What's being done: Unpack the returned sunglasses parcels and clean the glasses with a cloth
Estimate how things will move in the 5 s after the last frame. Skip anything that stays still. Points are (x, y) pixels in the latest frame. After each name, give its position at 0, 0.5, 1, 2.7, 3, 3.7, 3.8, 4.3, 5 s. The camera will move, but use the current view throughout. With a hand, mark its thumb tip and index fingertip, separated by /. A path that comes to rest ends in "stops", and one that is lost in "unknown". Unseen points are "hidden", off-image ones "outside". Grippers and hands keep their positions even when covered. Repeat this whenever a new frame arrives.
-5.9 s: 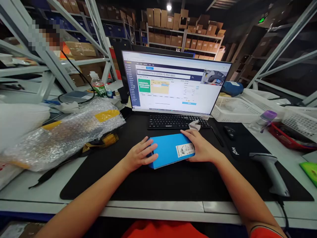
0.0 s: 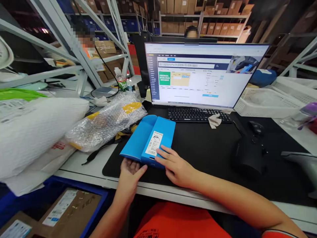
blue cardboard box: (152, 140) (159, 133) (155, 133) stops
black zippered glasses case: (249, 157) (249, 157) (249, 155) (198, 147) (173, 133) (184, 127) (190, 128) (200, 138) (195, 138)
left hand: (148, 162)/(133, 150) (152, 153)/(135, 137) (204, 183)/(208, 165) (202, 162)/(198, 140) (176, 152)/(180, 129) (194, 139)/(176, 121) (199, 149)/(182, 123) (206, 151)/(194, 131) (203, 148)/(199, 133)
right hand: (167, 168)/(154, 159) (177, 153)/(166, 144) (257, 140)/(261, 139) (204, 137)/(198, 122) (196, 158)/(190, 153) (206, 147)/(212, 160) (218, 133)/(217, 148) (216, 122)/(209, 126) (201, 145)/(201, 138)

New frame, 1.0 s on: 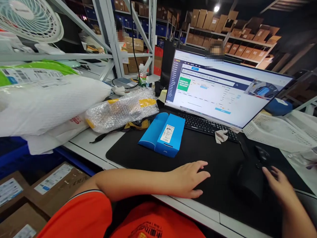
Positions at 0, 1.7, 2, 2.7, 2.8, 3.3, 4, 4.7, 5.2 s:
black zippered glasses case: (250, 180) (206, 156) (185, 136) (198, 133) (203, 135) (212, 149) (204, 148) (213, 158) (204, 152)
grey drawstring pouch: hidden hidden hidden hidden hidden hidden (201, 142) (238, 143) (230, 147)
left hand: (201, 194)/(209, 177) (206, 171)/(204, 150) (186, 153)/(189, 135) (202, 147)/(188, 126) (203, 159)/(192, 130) (209, 163)/(200, 140) (207, 159)/(205, 144) (201, 162)/(201, 150) (201, 157)/(195, 147)
right hand: (262, 166)/(266, 167) (212, 148)/(208, 133) (200, 166)/(194, 160) (215, 157)/(216, 172) (229, 147)/(224, 161) (227, 137)/(218, 139) (204, 156)/(205, 149) (247, 145)/(244, 147) (221, 158)/(218, 152)

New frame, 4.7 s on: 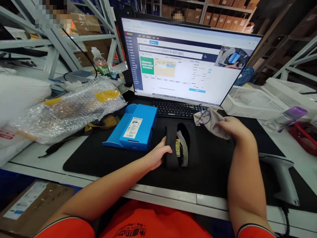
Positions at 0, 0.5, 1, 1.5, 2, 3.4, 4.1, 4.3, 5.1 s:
black zippered glasses case: (180, 145) (170, 142) (171, 141) (171, 140) (171, 139) (170, 142) (165, 133) stops
grey drawstring pouch: (212, 122) (199, 128) stops
yellow spare lens: (178, 147) (178, 147) (178, 143) (195, 149) (223, 162) (214, 155) stops
white lens sleeve: (184, 149) (184, 149) (184, 149) (184, 149) (184, 149) (181, 151) (172, 143) (170, 141) (176, 157)
left hand: (171, 151)/(174, 139) (171, 147)/(168, 136) unknown
right hand: (220, 123)/(218, 125) (189, 143)/(188, 137) (179, 151)/(186, 153) (196, 141)/(199, 149) (219, 154)/(225, 158) (178, 139)/(180, 135) (175, 143)/(181, 139) (172, 145)/(179, 138) (181, 140)/(182, 136)

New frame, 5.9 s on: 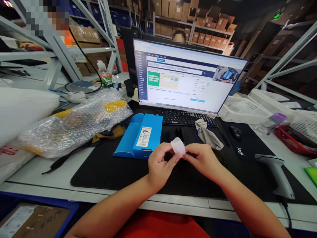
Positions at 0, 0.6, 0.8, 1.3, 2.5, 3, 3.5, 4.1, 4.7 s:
white lens sleeve: (178, 147) (187, 152) (190, 154) (192, 161) (193, 142) (190, 139) (179, 130) (167, 141) hidden
clear spare lens: hidden hidden hidden hidden (213, 142) (217, 139) (219, 132) (194, 132) (182, 146)
left hand: (180, 153)/(177, 149) (184, 156)/(181, 162) (187, 158)/(182, 163) (191, 165)/(184, 167) (171, 138)/(172, 139) (163, 133)/(163, 134) (156, 129)/(155, 129) (166, 148)/(168, 152) (172, 153)/(179, 146)
right hand: (181, 155)/(179, 157) (204, 151)/(198, 150) (201, 153)/(193, 155) (198, 161)/(192, 164) (217, 142)/(213, 145) (226, 139)/(222, 140) (242, 127)/(237, 129) (204, 134)/(204, 135) (183, 153)/(181, 154)

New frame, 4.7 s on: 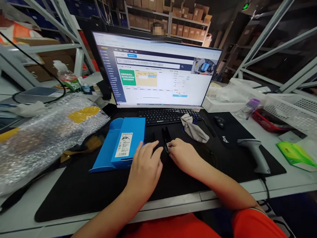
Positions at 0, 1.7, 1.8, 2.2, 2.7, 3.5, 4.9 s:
grey drawstring pouch: (196, 132) (202, 126) (196, 132) (154, 176) (164, 169) (183, 172) (187, 154)
left hand: (157, 158)/(163, 149) (182, 176)/(170, 147) (184, 183)/(163, 140) (166, 172)/(155, 145) (173, 171)/(161, 145) (170, 173)/(165, 180) (183, 171)/(171, 135)
right hand: (170, 154)/(169, 156) (210, 125)/(210, 128) unknown

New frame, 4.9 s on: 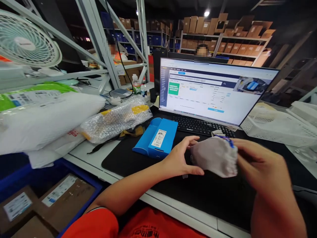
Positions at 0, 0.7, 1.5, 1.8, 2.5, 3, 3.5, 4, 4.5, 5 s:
grey drawstring pouch: (214, 156) (211, 145) (213, 141) (217, 156) stops
dark-framed sunglasses: hidden (275, 138) (261, 139) (236, 138) (215, 142) (208, 129) (222, 133) (206, 135) (210, 140) (209, 136)
light grey cleaning cloth: (217, 134) (217, 134) (217, 134) (217, 134) (217, 134) (217, 134) (217, 134) (217, 134) (218, 134) (251, 149)
left hand: (206, 175)/(200, 141) (191, 141)/(188, 143) (212, 137)/(209, 129) (222, 159)/(224, 131) (211, 145)/(209, 147) (203, 126)/(202, 128) (207, 143)/(202, 134) (198, 136)/(202, 130) (196, 139)/(204, 132) (195, 138)/(203, 129)
right hand: (229, 151)/(223, 147) (278, 128)/(279, 131) (280, 128)/(277, 131) (251, 127)/(249, 130) (231, 138)/(235, 146) (211, 151)/(208, 149) (252, 132)/(248, 133) (233, 129)/(231, 129) (229, 131)/(227, 129) (254, 129)/(259, 127)

